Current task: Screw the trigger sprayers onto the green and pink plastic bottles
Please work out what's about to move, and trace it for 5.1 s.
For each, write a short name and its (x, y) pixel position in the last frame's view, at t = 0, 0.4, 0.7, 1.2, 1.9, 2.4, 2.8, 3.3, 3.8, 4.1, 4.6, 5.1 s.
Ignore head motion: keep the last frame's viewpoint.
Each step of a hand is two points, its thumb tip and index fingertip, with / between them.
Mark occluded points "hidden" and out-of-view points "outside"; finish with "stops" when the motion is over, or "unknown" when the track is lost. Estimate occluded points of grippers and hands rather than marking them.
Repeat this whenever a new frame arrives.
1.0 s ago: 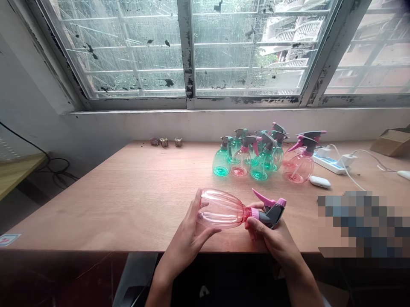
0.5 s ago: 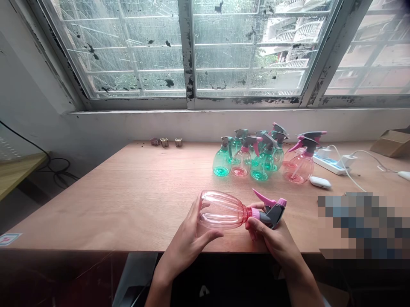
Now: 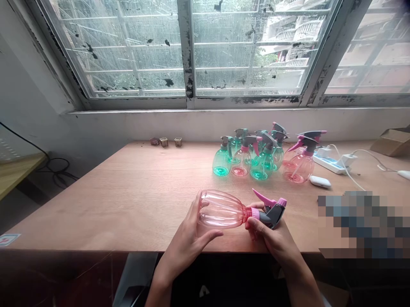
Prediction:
left hand: (220, 230)/(202, 190) (219, 227)/(202, 190) (220, 229)/(202, 190) (218, 226)/(200, 189) (217, 226)/(203, 190) (216, 223)/(204, 191) (216, 222)/(207, 192) (217, 221)/(206, 193) (218, 226)/(204, 191) (220, 230)/(210, 197) (219, 227)/(204, 190) (221, 227)/(206, 192)

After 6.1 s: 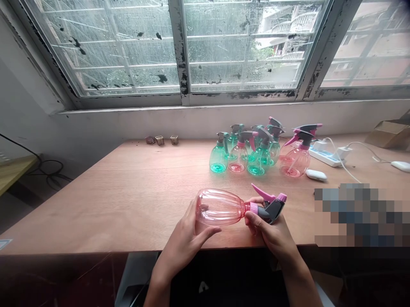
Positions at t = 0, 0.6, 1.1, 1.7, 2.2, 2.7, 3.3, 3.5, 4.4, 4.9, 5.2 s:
left hand: (218, 225)/(205, 192) (218, 225)/(208, 196) (219, 225)/(208, 196) (219, 225)/(206, 192) (220, 226)/(205, 191) (219, 225)/(209, 196) (220, 225)/(210, 195) (220, 225)/(206, 192) (219, 223)/(209, 196) (219, 222)/(210, 198) (220, 224)/(209, 194)

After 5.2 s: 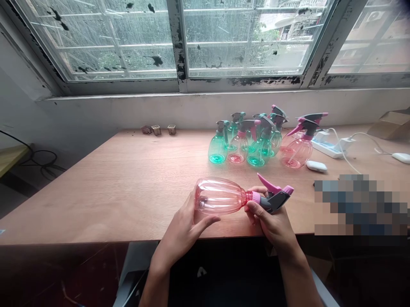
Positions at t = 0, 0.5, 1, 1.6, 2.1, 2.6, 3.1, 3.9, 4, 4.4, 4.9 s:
left hand: (218, 214)/(207, 185) (217, 216)/(203, 181) (216, 214)/(201, 180) (216, 214)/(201, 180) (216, 214)/(202, 181) (217, 214)/(203, 181) (217, 214)/(203, 181) (217, 214)/(202, 180) (217, 214)/(202, 181) (217, 214)/(201, 180) (217, 215)/(199, 180)

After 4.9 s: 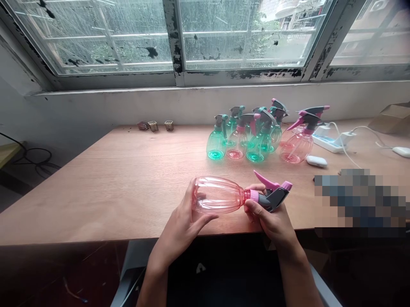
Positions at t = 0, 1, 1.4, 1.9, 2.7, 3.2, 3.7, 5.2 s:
left hand: (215, 212)/(196, 177) (217, 215)/(199, 180) (217, 214)/(201, 182) (217, 214)/(199, 179) (217, 215)/(202, 183) (218, 215)/(201, 180) (218, 214)/(202, 180) (219, 218)/(198, 175)

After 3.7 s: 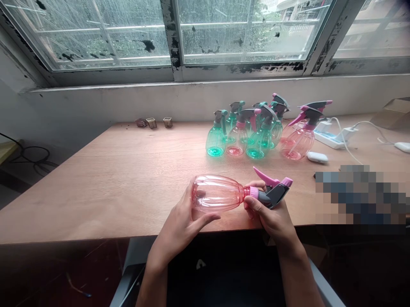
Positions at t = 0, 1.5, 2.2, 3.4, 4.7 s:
left hand: (218, 212)/(201, 177) (219, 215)/(197, 172) (214, 208)/(202, 177) (214, 209)/(194, 172) (208, 204)/(197, 174)

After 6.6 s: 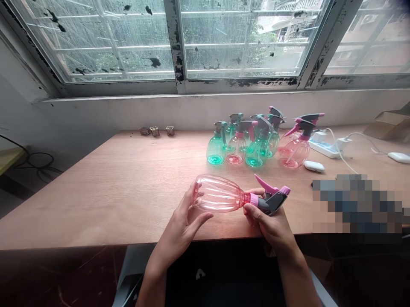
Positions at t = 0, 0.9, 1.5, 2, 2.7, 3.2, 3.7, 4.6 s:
pink spray bottle with trigger sprayer: (234, 196) (231, 200) (230, 199) (231, 197) (231, 197) (228, 200) (229, 198) (222, 212)
left hand: (210, 212)/(197, 178) (207, 211)/(199, 183) (205, 210)/(196, 181) (204, 206)/(199, 181) (199, 201)/(200, 191) (197, 201)/(196, 191) (201, 205)/(195, 184) (186, 196)/(192, 186)
right hand: (244, 204)/(248, 196) (241, 208)/(245, 197) (241, 207)/(244, 197) (242, 205)/(246, 204) (239, 207)/(241, 204) (233, 212)/(238, 205) (235, 211)/(237, 202) (229, 228)/(226, 209)

